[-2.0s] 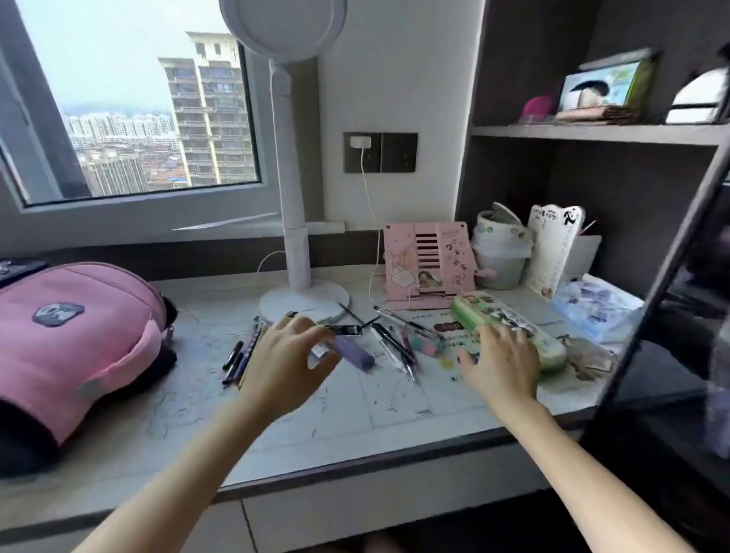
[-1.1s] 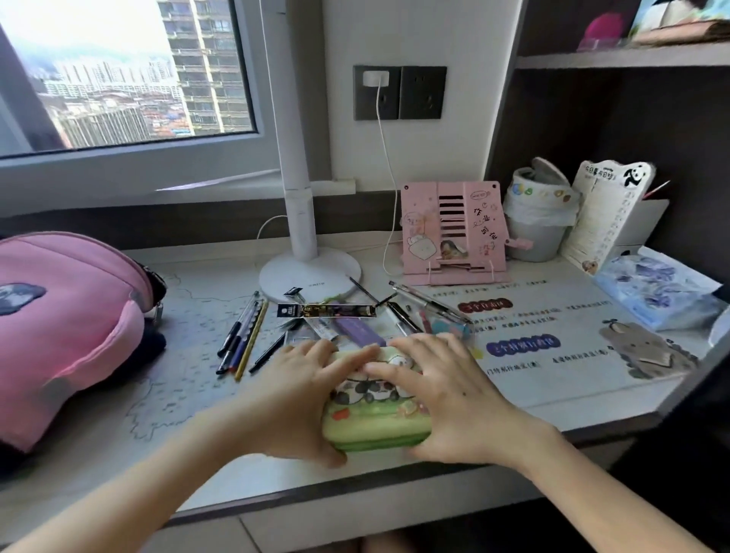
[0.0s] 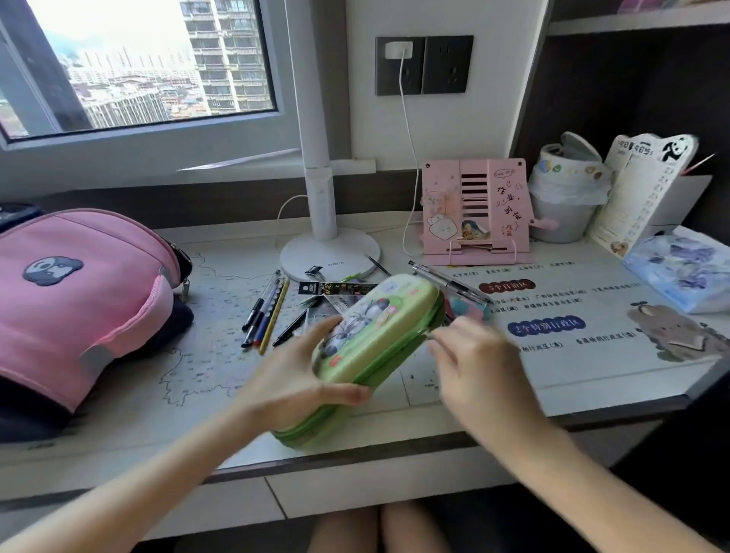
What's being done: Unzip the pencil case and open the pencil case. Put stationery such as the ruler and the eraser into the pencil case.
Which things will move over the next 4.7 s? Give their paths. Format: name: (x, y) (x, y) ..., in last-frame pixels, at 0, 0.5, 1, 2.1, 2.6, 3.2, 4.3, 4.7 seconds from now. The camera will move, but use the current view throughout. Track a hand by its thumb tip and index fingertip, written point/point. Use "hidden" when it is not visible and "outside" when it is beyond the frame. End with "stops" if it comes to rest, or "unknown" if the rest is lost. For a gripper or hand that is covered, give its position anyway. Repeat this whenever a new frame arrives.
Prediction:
green pencil case: (363, 356) (366, 335) (329, 309) (340, 397) (329, 381) (319, 407) (306, 406) (324, 394)
clear set square: hidden hidden hidden hidden hidden hidden (359, 302) (346, 376)
left hand: (373, 395)/(355, 308) (398, 316)/(370, 264) (335, 249)/(352, 278) (308, 421)/(336, 347) (281, 375)/(262, 332) (260, 333)/(271, 330) (239, 340)/(248, 338) (258, 334)/(263, 332)
right hand: (432, 348)/(424, 350) (388, 344)/(386, 344) (393, 403)/(384, 391) (416, 398)/(382, 346) (377, 337)/(361, 331) (332, 317)/(331, 336) (326, 304)/(327, 295) (323, 375)/(320, 371)

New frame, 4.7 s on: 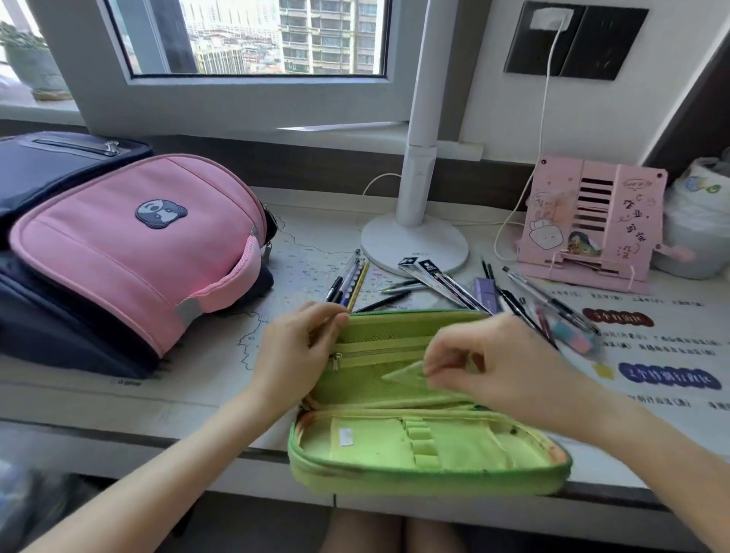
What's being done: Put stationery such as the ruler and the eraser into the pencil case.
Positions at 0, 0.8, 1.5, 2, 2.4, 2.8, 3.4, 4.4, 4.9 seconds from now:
green pencil case: (420, 405) (417, 428) (402, 430) (423, 382) (422, 372) (422, 378) (420, 374) (443, 376) (425, 375)
clear set square: (413, 375) (439, 400) (401, 446) (401, 446) hidden hidden hidden hidden hidden
bunch of clear rulers: (420, 309) (420, 309) (420, 309) (420, 309) (420, 309) (414, 320) (451, 217) (633, 264) (434, 455)
left hand: (348, 319)/(353, 317) (365, 500)/(401, 418) (373, 401)/(353, 419) (390, 385)/(376, 397) (387, 310)/(394, 299) (383, 363)/(401, 335) (382, 302)/(394, 293) (418, 451)/(423, 394) (400, 355)/(381, 366)
right hand: (425, 385)/(424, 380) (474, 453)/(461, 432) (428, 468)/(429, 447) (420, 299)/(412, 290) (435, 284)/(433, 289) (441, 329)/(421, 307) (447, 237)/(450, 230) (597, 260)/(586, 256) (465, 392)/(465, 397)

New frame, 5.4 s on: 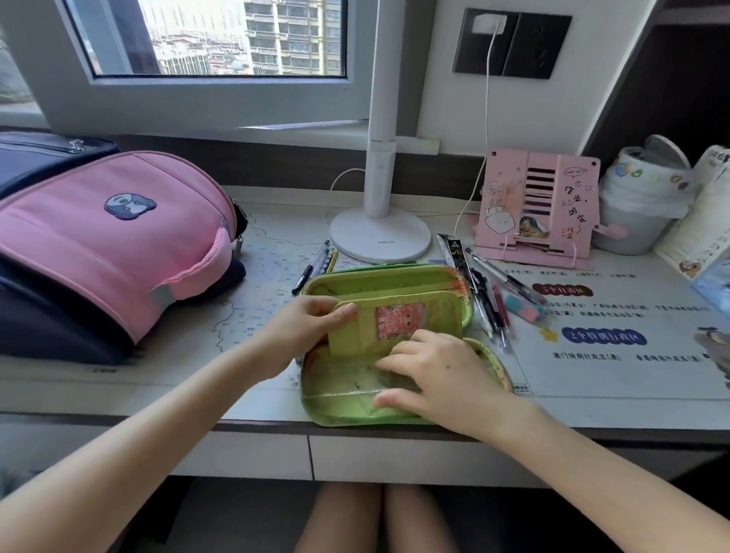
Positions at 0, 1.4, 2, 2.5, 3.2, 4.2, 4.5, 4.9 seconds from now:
bunch of clear rulers: (359, 391) (371, 381) (384, 388) hidden hidden hidden hidden hidden
bunch of pen refill packets: (455, 260) (455, 260) (455, 260) (455, 260) (456, 251) (468, 238) (452, 236) (446, 236)
left hand: (362, 307)/(354, 331) (341, 316)/(339, 321) (352, 358)/(360, 352) (325, 316)/(336, 305) (356, 284)/(359, 272) (349, 278)/(351, 270) stops
right hand: (369, 397)/(373, 363) (411, 401)/(405, 377) (498, 357)/(469, 348) (516, 316)/(508, 312) (453, 258)/(467, 258) (463, 234)/(469, 235) (453, 247)/(458, 245) (441, 257)/(454, 244)

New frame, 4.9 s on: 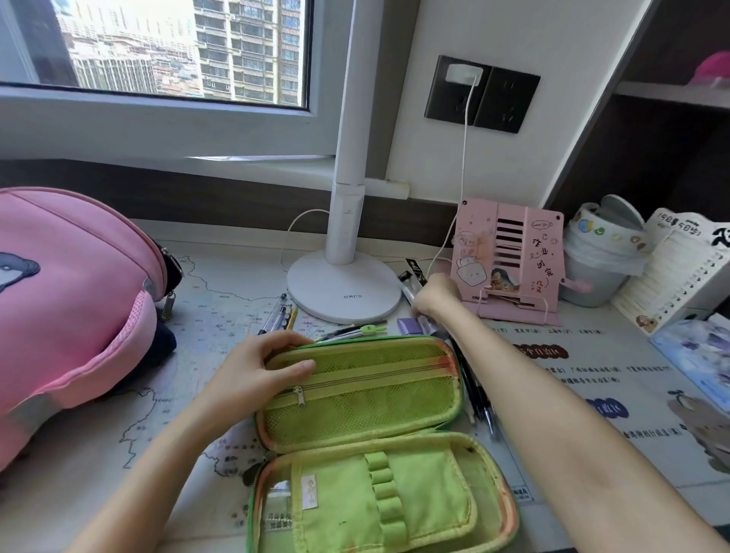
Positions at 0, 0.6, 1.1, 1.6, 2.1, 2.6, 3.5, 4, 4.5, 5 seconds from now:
bunch of pen refill packets: (420, 291) (319, 354) (356, 354) (446, 339) (406, 333) (402, 298) (347, 378) (351, 403) (364, 414) (364, 414)
left hand: (315, 363)/(318, 348) (294, 343)/(307, 343) (299, 349)/(305, 347) (345, 386)/(338, 379) (332, 387)/(327, 385) (320, 403)/(324, 402) (337, 395)/(333, 396) stops
right hand: (414, 313)/(427, 298) (304, 378)/(326, 381) (356, 368)/(371, 376) (414, 345)/(439, 354) (382, 330)/(389, 334) (387, 278)/(376, 285) (352, 367)/(338, 359) (336, 375)/(331, 380) (358, 375)/(353, 378) (377, 312)/(366, 318)

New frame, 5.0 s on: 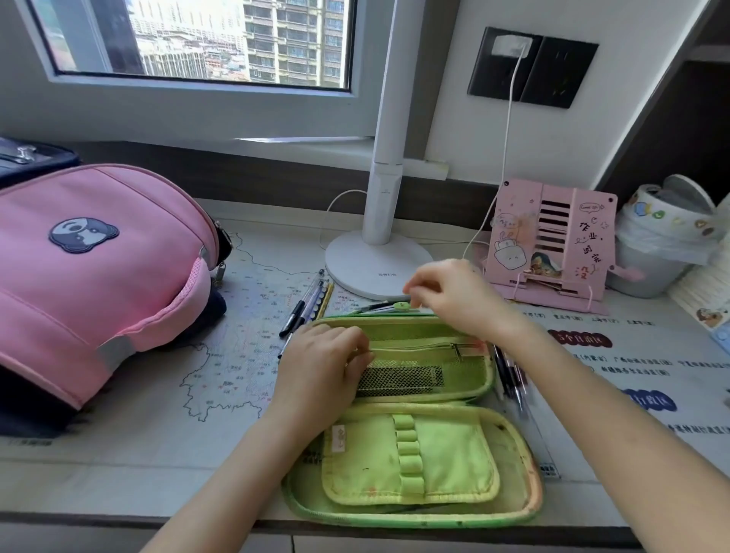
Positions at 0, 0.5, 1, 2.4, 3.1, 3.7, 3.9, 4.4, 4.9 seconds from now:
long purple eraser: (443, 306) (443, 306) (443, 306) (443, 306) (443, 306) (470, 289) (487, 271) (407, 341) (396, 341)
left hand: (372, 358)/(362, 357) (361, 355)/(353, 352) (359, 358)/(352, 356) (377, 362)/(366, 359) (381, 357)/(375, 347) (360, 336)/(363, 338) (364, 342)/(362, 344) (359, 321)/(360, 324) (368, 329)/(370, 332)
right hand: (409, 287)/(399, 292) (395, 313)/(393, 309) (385, 324)/(386, 315) (476, 277)/(474, 275) (450, 296)/(463, 310) (458, 286)/(469, 286) (492, 261)/(510, 244) (411, 350)/(435, 329) (398, 345)/(425, 336)

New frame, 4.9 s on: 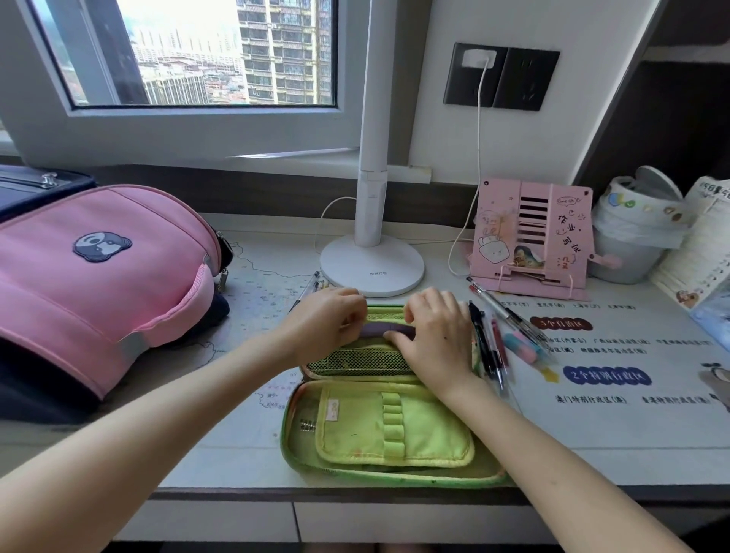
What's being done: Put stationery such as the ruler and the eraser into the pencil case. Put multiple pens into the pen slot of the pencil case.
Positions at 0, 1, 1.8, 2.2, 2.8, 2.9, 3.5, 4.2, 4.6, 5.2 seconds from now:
green pencil case: (390, 393) (387, 389) (392, 384) (391, 380) (402, 352) (404, 350) (361, 330) (423, 342) (436, 343) (423, 343)
long purple eraser: (382, 330) (360, 337) (360, 337) hidden hidden hidden hidden hidden hidden hidden
white pen: hidden hidden hidden hidden hidden hidden hidden (516, 308) (471, 294) (367, 337)
left hand: (357, 320)/(359, 322) (440, 335)/(437, 334) (436, 322)/(429, 337) (351, 309)/(344, 322) (340, 327)/(331, 302) (338, 324)/(329, 302) (286, 269)/(288, 269) (354, 296)/(348, 286) (419, 333)/(411, 331) (341, 332)/(353, 323)
right hand: (386, 334)/(409, 324) (475, 336)/(467, 323) (484, 343)/(472, 319) (485, 337)/(480, 313) (509, 302)/(513, 305) (488, 325)/(507, 305) (467, 328)/(494, 297) (530, 311)/(532, 320) (474, 302)/(465, 307) (462, 346)/(458, 348)

